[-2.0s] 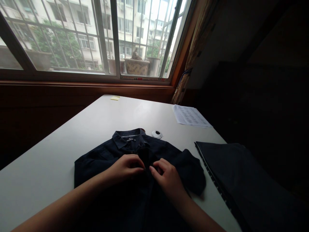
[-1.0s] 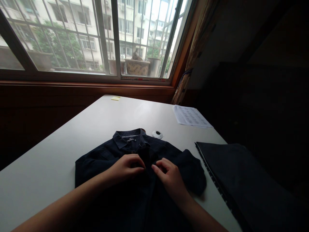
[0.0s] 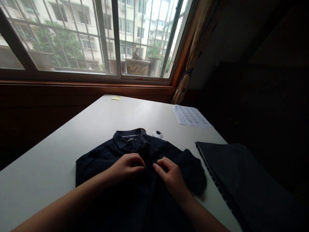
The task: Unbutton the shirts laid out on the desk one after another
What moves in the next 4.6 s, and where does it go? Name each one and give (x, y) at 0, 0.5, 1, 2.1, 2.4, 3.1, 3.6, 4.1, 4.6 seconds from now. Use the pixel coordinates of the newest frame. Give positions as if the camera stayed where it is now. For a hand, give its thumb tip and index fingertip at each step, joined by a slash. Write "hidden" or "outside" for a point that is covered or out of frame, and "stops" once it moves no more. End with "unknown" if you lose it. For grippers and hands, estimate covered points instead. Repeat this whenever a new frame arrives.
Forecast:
left hand: (145, 169)/(146, 168) (145, 166)/(144, 166) (140, 158)/(140, 158) (138, 157)/(138, 157) (138, 157)/(138, 157) (139, 156)/(140, 156) (147, 190)/(144, 178) (146, 184)/(143, 182) (145, 181)/(142, 183)
right hand: (155, 164)/(157, 170) (157, 162)/(156, 167) (157, 165)/(157, 160) (146, 185)/(147, 188) (149, 177)/(152, 185) (147, 184)/(149, 187) (150, 180)/(152, 185) stops

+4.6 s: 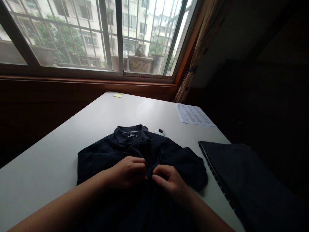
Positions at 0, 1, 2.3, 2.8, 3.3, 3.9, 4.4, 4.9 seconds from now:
left hand: (147, 178)/(144, 180) (147, 179)/(143, 180) (146, 179)/(143, 181) (145, 187)/(140, 190) (144, 175)/(143, 177) (145, 175)/(146, 176) (142, 161)/(144, 163) (122, 176)/(127, 172)
right hand: (153, 177)/(152, 181) (153, 177)/(154, 181) (154, 177)/(157, 182) (160, 169)/(164, 175) (160, 169)/(164, 175) (159, 167)/(165, 173) (157, 166)/(159, 173) (157, 164)/(159, 172)

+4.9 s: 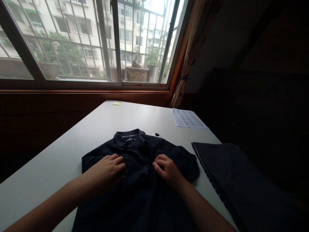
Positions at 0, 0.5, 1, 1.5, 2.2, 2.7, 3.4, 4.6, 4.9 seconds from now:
navy short-sleeved button-up shirt: (141, 186) (137, 185) (139, 170) (135, 168) (136, 175) (135, 172) (141, 167) (144, 170) (144, 170)
left hand: (122, 176)/(126, 172) (107, 175)/(115, 162) (114, 144)/(119, 137) (114, 142)/(119, 135) (111, 141)/(116, 137) (133, 152)/(131, 153) (137, 164)/(133, 169) (142, 177)/(144, 171) (141, 173)/(143, 173)
right hand: (153, 164)/(155, 171) (152, 159)/(154, 168) (149, 145)/(150, 149) (131, 212)/(130, 198) outside (143, 181)/(137, 173) (148, 171)/(148, 175) (151, 175)/(151, 176) (147, 175)/(149, 175)

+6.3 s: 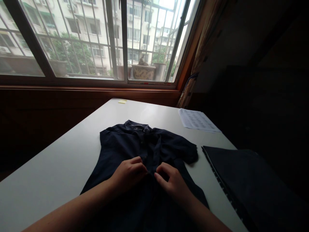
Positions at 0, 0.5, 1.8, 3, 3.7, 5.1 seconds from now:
left hand: (144, 173)/(146, 173) (145, 173)/(147, 174) (145, 174)/(147, 174) (146, 174)/(147, 175) (145, 174)/(147, 173) (139, 161)/(140, 163)
right hand: (156, 174)/(158, 177) (155, 174)/(157, 177) (155, 174)/(156, 176) (157, 168)/(158, 179) (155, 177)/(149, 175) (155, 207)/(140, 192)

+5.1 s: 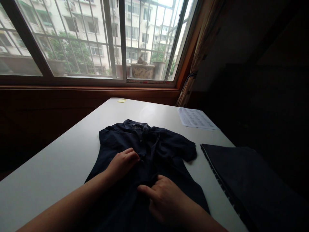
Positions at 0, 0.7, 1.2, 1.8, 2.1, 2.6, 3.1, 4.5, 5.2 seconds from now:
left hand: (138, 159)/(139, 161) (137, 158)/(138, 160) (138, 159)/(138, 161) (142, 176)/(147, 174) (145, 183)/(144, 185) (142, 181)/(143, 184) (145, 181)/(144, 182) (145, 187)/(146, 187) (145, 189)/(149, 188)
right hand: (154, 204)/(139, 189) (152, 193)/(147, 189) (152, 190)/(145, 188) (152, 183)/(152, 183) (154, 180)/(153, 184) (152, 180)/(158, 189) (149, 196)/(151, 193) (152, 186)/(153, 189) (152, 183)/(154, 188)

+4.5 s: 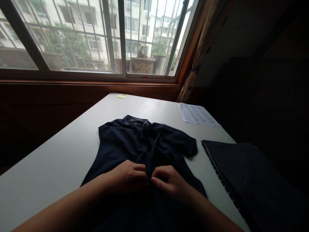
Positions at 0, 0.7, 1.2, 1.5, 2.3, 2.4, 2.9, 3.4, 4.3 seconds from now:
left hand: (146, 183)/(146, 183) (146, 184)/(150, 184) (145, 184)/(146, 186) (146, 185)/(144, 186) (143, 181)/(144, 181) (143, 181)/(144, 182) (143, 183)/(144, 185) (145, 186)/(144, 187) (152, 199)/(151, 198)
right hand: (152, 182)/(153, 185) (153, 179)/(154, 184) (152, 182)/(154, 186) (151, 180)/(153, 185) (154, 175)/(158, 182) (154, 174)/(158, 181) (155, 174)/(158, 181) (155, 175)/(156, 181) (156, 164)/(156, 154)

